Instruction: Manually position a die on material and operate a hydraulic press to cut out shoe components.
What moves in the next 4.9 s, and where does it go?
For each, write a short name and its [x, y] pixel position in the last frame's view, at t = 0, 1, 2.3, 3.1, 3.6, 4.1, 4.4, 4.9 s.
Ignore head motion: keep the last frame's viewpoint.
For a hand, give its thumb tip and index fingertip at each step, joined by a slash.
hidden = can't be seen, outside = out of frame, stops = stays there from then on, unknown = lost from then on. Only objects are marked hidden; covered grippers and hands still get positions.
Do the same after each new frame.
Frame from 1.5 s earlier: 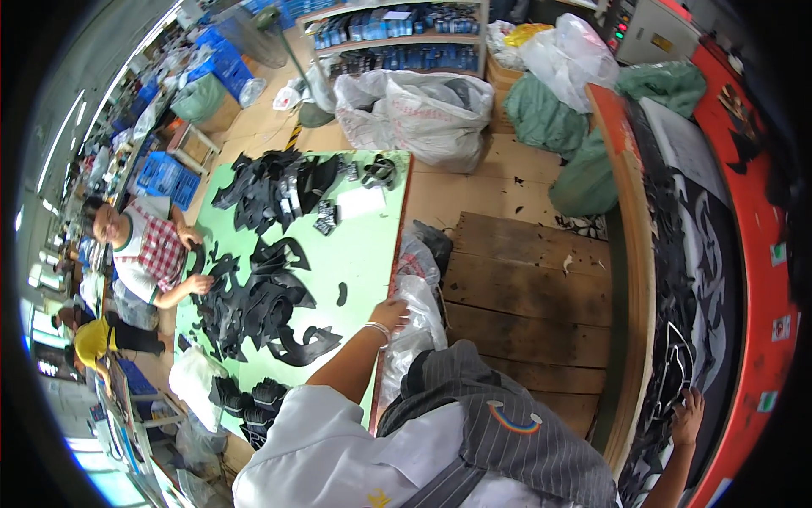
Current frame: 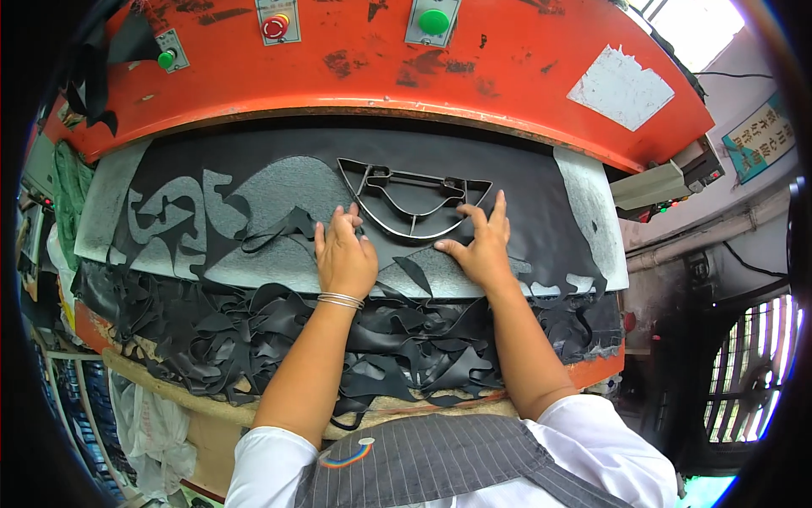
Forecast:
curved metal cutting die: [412, 199] [380, 280] [418, 225] [458, 219] [453, 216] [453, 218] [447, 215] hidden
left hand: [361, 240]/[355, 224] [98, 203]/[111, 204] [385, 345]/[374, 325] [379, 242]/[372, 211] [367, 217]/[361, 211] [370, 218]/[365, 213] [366, 223]/[360, 212] [99, 173]/[108, 175]
right hand: [438, 243]/[460, 209] [406, 217]/[452, 178] [396, 282]/[379, 269] [500, 208]/[500, 202] [498, 275]/[516, 227] [501, 270]/[519, 230] [498, 272]/[521, 231] [392, 181]/[439, 162]

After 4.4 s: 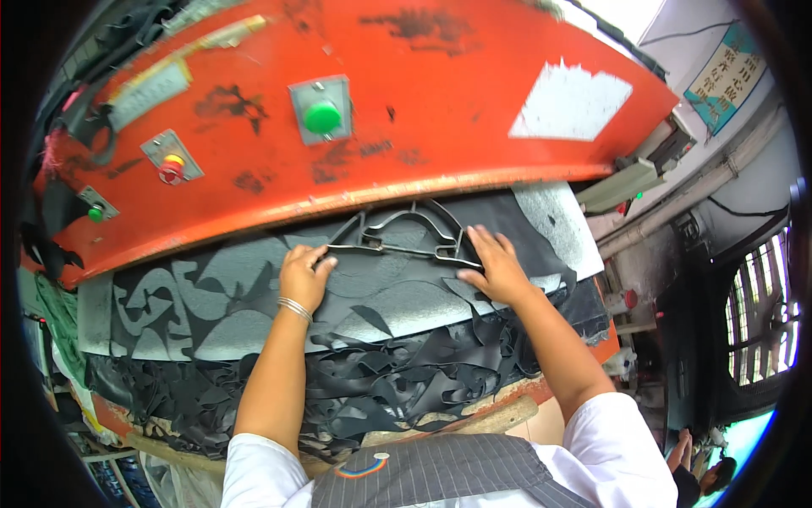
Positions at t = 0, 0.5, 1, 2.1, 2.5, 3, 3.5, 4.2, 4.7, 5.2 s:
curved metal cutting die: [406, 234] hidden hidden [400, 278] [439, 288] [536, 274] [539, 293] [552, 293] [549, 293] [588, 328]
left hand: [332, 260]/[325, 251] [93, 268]/[100, 267] [374, 435]/[368, 429] [409, 347]/[397, 323] [412, 349]/[400, 324] [454, 336]/[446, 315] [482, 324]/[476, 314] [478, 329]/[474, 317] [482, 332]/[479, 314] [159, 311]/[137, 306]
right hand: [467, 277]/[480, 231] [318, 233]/[352, 206] [409, 441]/[409, 417] [359, 261]/[355, 255] [389, 233]/[387, 226] [551, 279]/[561, 261] [548, 302]/[566, 286] [549, 309]/[562, 289] [553, 312]/[567, 291] [451, 365]/[468, 319]

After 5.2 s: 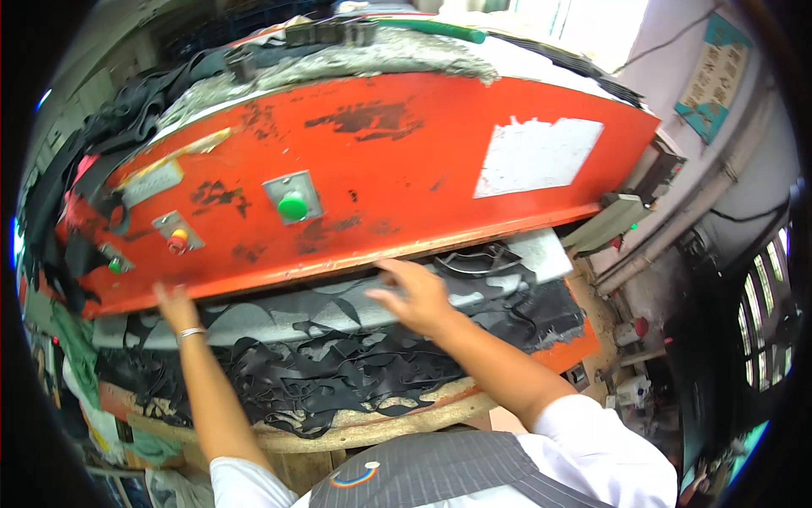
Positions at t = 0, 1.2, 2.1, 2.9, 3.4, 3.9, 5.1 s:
curved metal cutting die: [480, 260] [480, 260] [542, 258] [545, 397] [636, 359] [496, 377] [510, 380]
black curved leather cutouts: hidden hidden [532, 265] [493, 417] [263, 437] [284, 432] outside
left hand: [178, 283]/[161, 280] [368, 398]/[353, 404] [440, 384]/[433, 355] [492, 409]/[504, 414] [220, 431]/[245, 445] [298, 450]/[287, 442] outside
right hand: [373, 295]/[385, 260] [427, 416]/[426, 391] [534, 294]/[534, 276] [529, 444]/[522, 427] [589, 406]/[587, 393] [511, 401]/[510, 396] [498, 383]/[504, 357]

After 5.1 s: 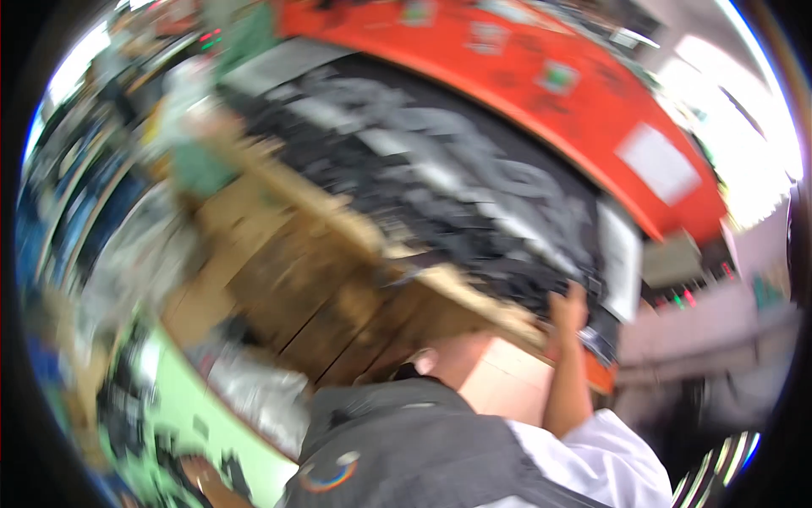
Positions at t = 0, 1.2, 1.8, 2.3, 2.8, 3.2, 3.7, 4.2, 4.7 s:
curved metal cutting die: [577, 286] [576, 192] [574, 191] [573, 196] [574, 206] [573, 204] [574, 204] [576, 211] [575, 210]
left hand: [196, 441]/[182, 434] [460, 232]/[459, 220] [461, 232]/[461, 222] [447, 241]/[442, 232] [438, 247]/[446, 236] [411, 262]/[420, 252] [409, 267]/[419, 257] [412, 263]/[411, 265] [415, 263]/[414, 263]
right hand: [556, 295]/[570, 281] [571, 200]/[575, 191] [568, 222]/[587, 204] [570, 228]/[587, 209] [567, 235]/[587, 217] [569, 234]/[588, 213] [568, 233]/[586, 212] [567, 242]/[587, 219] [566, 241]/[587, 220]

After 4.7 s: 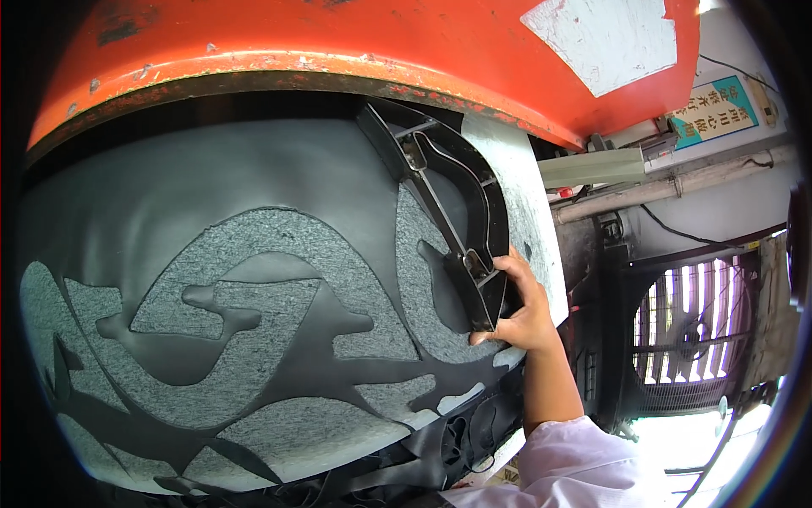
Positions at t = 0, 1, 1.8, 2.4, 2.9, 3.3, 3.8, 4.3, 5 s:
curved metal cutting die: [444, 210] [465, 204] [473, 220] [453, 207] [454, 204] [454, 210] [466, 210] [453, 209] [464, 217]
left hand: outside outside [496, 357]/[491, 336] [484, 363]/[490, 356] [491, 368]/[500, 358] [495, 365]/[504, 352] [504, 357]/[506, 361] [501, 359]/[500, 364] [480, 368]/[493, 359]
right hand: [469, 344]/[495, 258] [483, 341]/[501, 253] [506, 272]/[499, 202] [515, 259]/[506, 197] [525, 255]/[519, 203] [520, 260]/[518, 211] [515, 271]/[512, 220] [512, 267]/[508, 220] [513, 264]/[502, 198]

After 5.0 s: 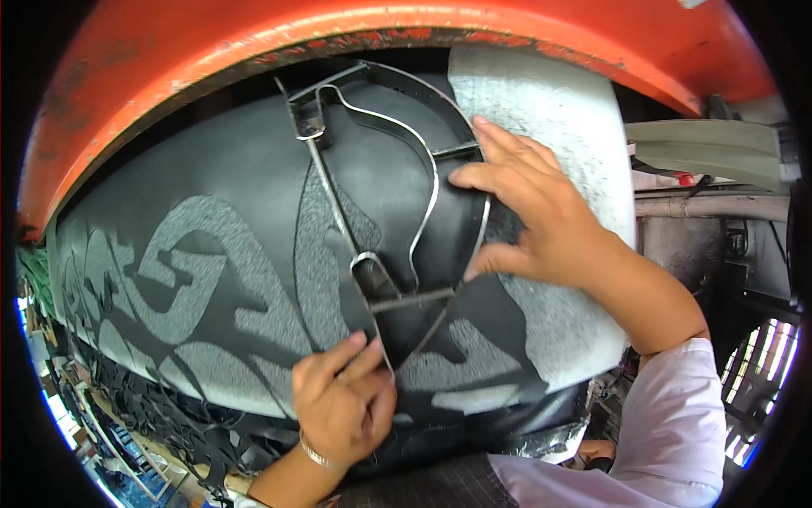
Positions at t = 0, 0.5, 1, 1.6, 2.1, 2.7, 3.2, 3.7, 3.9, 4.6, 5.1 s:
curved metal cutting die: [387, 203] [391, 220] [373, 295] [373, 295] [373, 295] [373, 295] [350, 317] [367, 296] [421, 363] outside outside
black curved leather cutouts: hidden hidden hidden hidden hidden hidden hidden [371, 365] [424, 424] outside outside
left hand: [378, 379]/[380, 379] [367, 371]/[370, 378] [165, 392]/[150, 364] unknown
right hand: [470, 276]/[462, 180] [462, 278]/[459, 187] [503, 390]/[607, 281] unknown

